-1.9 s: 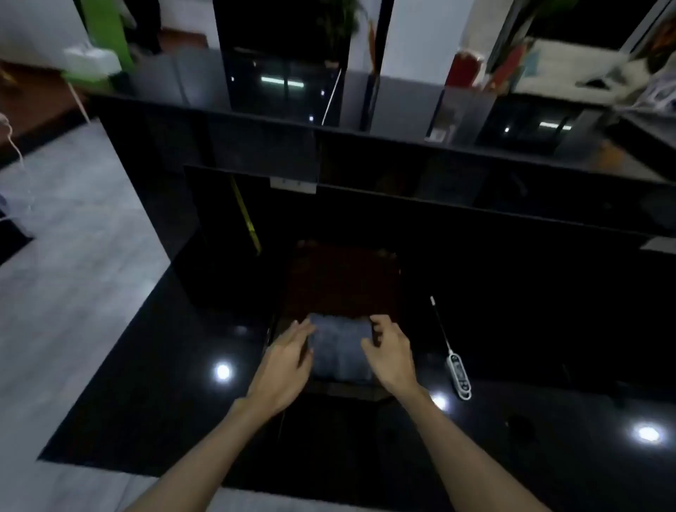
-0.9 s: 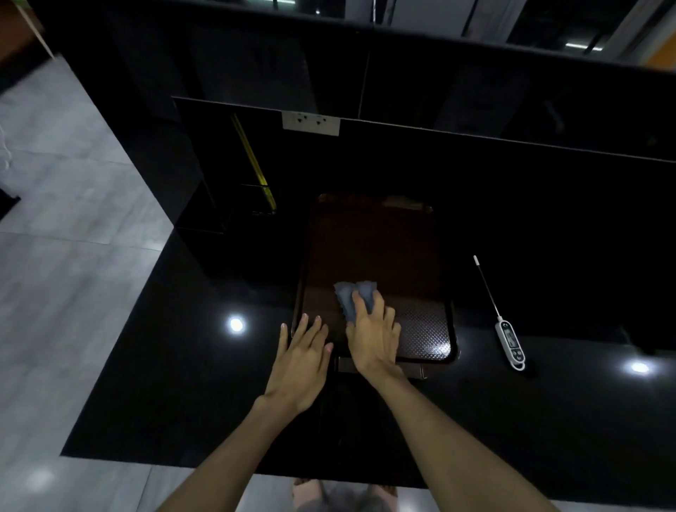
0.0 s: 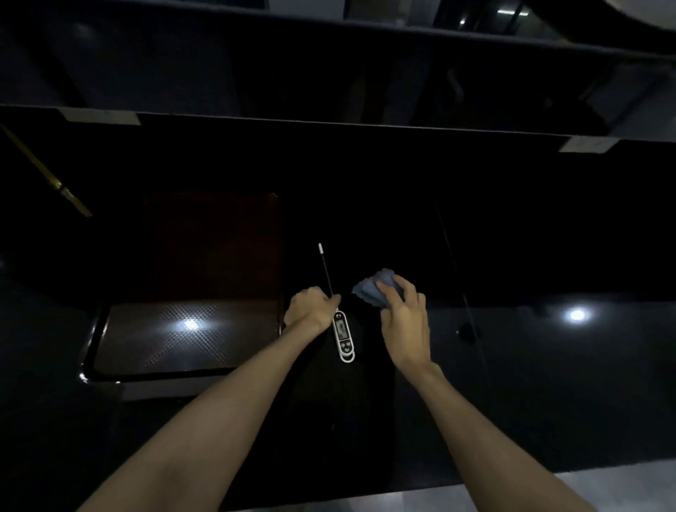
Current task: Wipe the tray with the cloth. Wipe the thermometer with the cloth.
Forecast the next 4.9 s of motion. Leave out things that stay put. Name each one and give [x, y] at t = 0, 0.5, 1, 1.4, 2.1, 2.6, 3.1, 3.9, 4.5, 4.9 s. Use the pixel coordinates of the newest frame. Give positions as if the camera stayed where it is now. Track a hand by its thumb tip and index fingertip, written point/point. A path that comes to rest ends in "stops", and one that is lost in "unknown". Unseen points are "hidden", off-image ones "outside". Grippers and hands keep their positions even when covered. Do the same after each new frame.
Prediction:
blue-grey cloth: [375, 288] [378, 289] [358, 273] [365, 304] [363, 329] [359, 325] [394, 303] [333, 305] [319, 326] [322, 296]
white digital probe thermometer: [341, 326] [345, 327] [353, 308] [352, 276] [332, 266] [323, 241] [319, 248] [310, 241] [294, 255] [311, 253]
left hand: [339, 294]/[329, 308] [343, 296]/[339, 306] [342, 256]/[346, 265] [355, 229]/[346, 246] [336, 201]/[330, 220] [324, 173]/[318, 194] [321, 180]/[316, 198] [312, 180]/[303, 196] [304, 190]/[295, 203] [323, 205]/[310, 222]
right hand: [391, 314]/[382, 284] [395, 310]/[385, 279] [378, 303]/[347, 258] [375, 346]/[349, 295] [379, 371]/[337, 320] [378, 360]/[337, 314] [407, 330]/[379, 281] [348, 346]/[319, 302] [336, 361]/[302, 326] [333, 348]/[306, 306]

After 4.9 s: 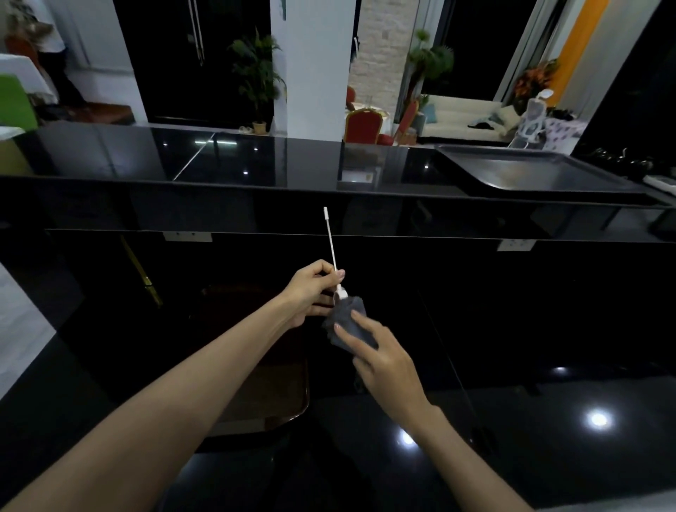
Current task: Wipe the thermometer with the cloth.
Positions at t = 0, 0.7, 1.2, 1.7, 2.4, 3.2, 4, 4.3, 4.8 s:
blue-grey cloth: [348, 321] [356, 330] [355, 337] [357, 336] [352, 291] [360, 248] [369, 284] [368, 263] [350, 312]
white digital probe thermometer: [342, 293] [339, 298] [340, 302] [334, 299] [346, 318] [342, 349] [346, 348] [346, 352] [344, 345]
left hand: [346, 272]/[339, 281] [343, 263]/[335, 274] [343, 268]/[335, 280] [344, 272]/[333, 278] [349, 264]/[341, 274] [365, 311]/[354, 316] [348, 367]/[361, 348] [349, 373]/[357, 352] [350, 361]/[358, 346]
right hand: [355, 354]/[339, 326] [368, 352]/[350, 332] [365, 360]/[344, 339] [369, 359]/[347, 335] [356, 310]/[344, 278] [378, 275]/[354, 254] [379, 310]/[359, 287] [388, 280]/[366, 253] [368, 318]/[344, 299]

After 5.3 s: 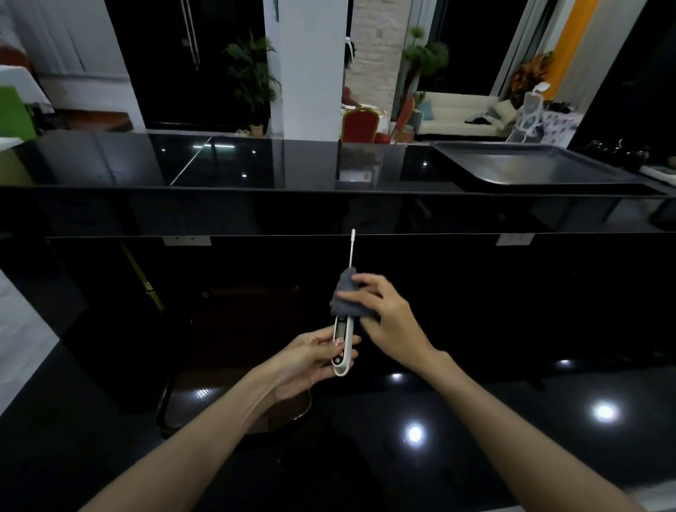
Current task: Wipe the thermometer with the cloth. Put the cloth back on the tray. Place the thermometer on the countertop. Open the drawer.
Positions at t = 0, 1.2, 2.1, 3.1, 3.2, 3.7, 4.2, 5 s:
blue-grey cloth: [349, 296] [334, 301] [261, 335] [239, 379] stops
white digital probe thermometer: [343, 331] [334, 342] [260, 364] [254, 399] [292, 401] [362, 431] stops
left hand: [346, 343]/[358, 332] [341, 357]/[342, 345] [264, 371]/[268, 361] [256, 413]/[253, 400] [294, 417]/[289, 403] [372, 441]/[355, 434] [351, 451]/[339, 446] [121, 496]/[122, 467]
right hand: [365, 316]/[342, 294] [351, 326]/[332, 309] [282, 343]/[259, 324] [291, 367]/[299, 345] [327, 375]/[334, 354] [398, 418]/[400, 391] [390, 436]/[389, 409] outside

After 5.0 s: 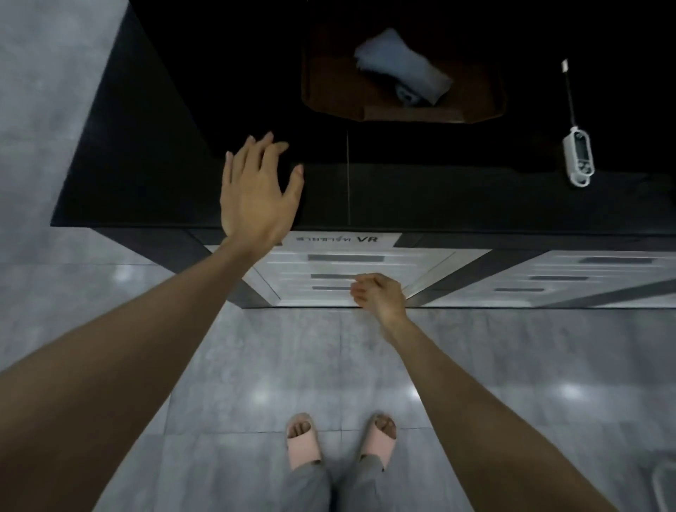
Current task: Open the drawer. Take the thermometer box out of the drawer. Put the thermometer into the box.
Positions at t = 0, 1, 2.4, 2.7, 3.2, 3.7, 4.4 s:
white digital probe thermometer: [577, 146] [577, 146] [577, 146] [577, 146] [577, 146] [577, 146] [580, 132]
white drawer: [346, 260] [343, 293] [349, 324] stops
white cardboard backing of the thermometer box: hidden [330, 275] [327, 334] [393, 211] [382, 185] [402, 157] [399, 161]
clear plastic cover of the thermometer box: hidden [330, 275] [325, 335] [384, 208] [380, 180] [384, 104] [427, 164]
left hand: [297, 166]/[283, 143] [294, 167]/[279, 144] [284, 165]/[279, 152] [226, 136]/[249, 132] [384, 189]/[355, 160] [441, 88]/[382, 103] [420, 65]/[450, 107]
right hand: [365, 286]/[354, 283] [353, 323]/[348, 319] [351, 314]/[347, 318] [431, 183]/[422, 188] [428, 189]/[420, 162] [468, 169]/[464, 112] [575, 136]/[599, 137]

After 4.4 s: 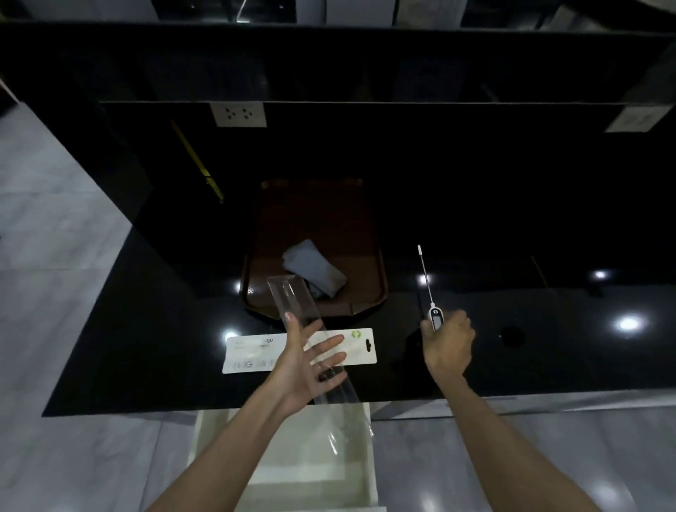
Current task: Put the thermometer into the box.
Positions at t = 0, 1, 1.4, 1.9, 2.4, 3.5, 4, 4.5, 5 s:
white digital probe thermometer: [435, 315] [278, 390] [234, 393] [220, 350] [227, 347] hidden hidden hidden [263, 355]
white cardboard backing of the thermometer box: [299, 350] [299, 350] [300, 349] [326, 380] [340, 394] [293, 368] [238, 344] [223, 331] [236, 339]
clear plastic cover of the thermometer box: [315, 357] [261, 363] [220, 368] [185, 340] [197, 334] [206, 324] [229, 340] [224, 331] [238, 338]
left hand: [290, 312]/[324, 321] [243, 333]/[269, 336] [230, 359]/[238, 352] [184, 329]/[191, 320] [198, 324]/[203, 317] [252, 337]/[239, 323] [255, 337]/[254, 327] [236, 316]/[254, 321] [216, 346]/[223, 336]
right hand: [427, 322]/[443, 322] [301, 353]/[296, 328] [304, 365]/[295, 350] [310, 369]/[305, 346] [320, 376]/[312, 359] [266, 396]/[277, 341] [271, 385]/[271, 316] [267, 366]/[256, 342] [292, 363]/[303, 344]

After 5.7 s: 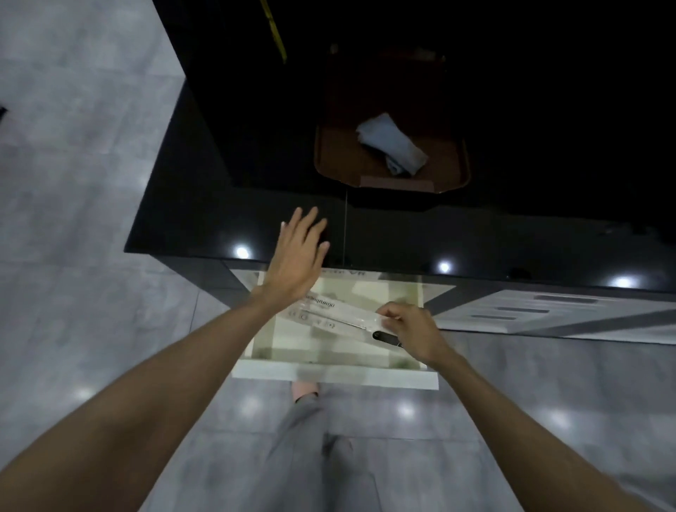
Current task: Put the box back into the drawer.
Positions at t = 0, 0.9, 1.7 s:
white digital probe thermometer: [380, 336] [348, 352] hidden
white drawer: [338, 343] [338, 343] [340, 321]
white cardboard backing of the thermometer box: [349, 319] [329, 347] [333, 322]
clear plastic cover of the thermometer box: [349, 319] [329, 347] [333, 322]
left hand: [324, 239]/[320, 218] [331, 248]/[324, 228] [333, 264]/[325, 232]
right hand: [386, 323]/[376, 324] [349, 332]/[348, 338] [339, 378]/[348, 343]

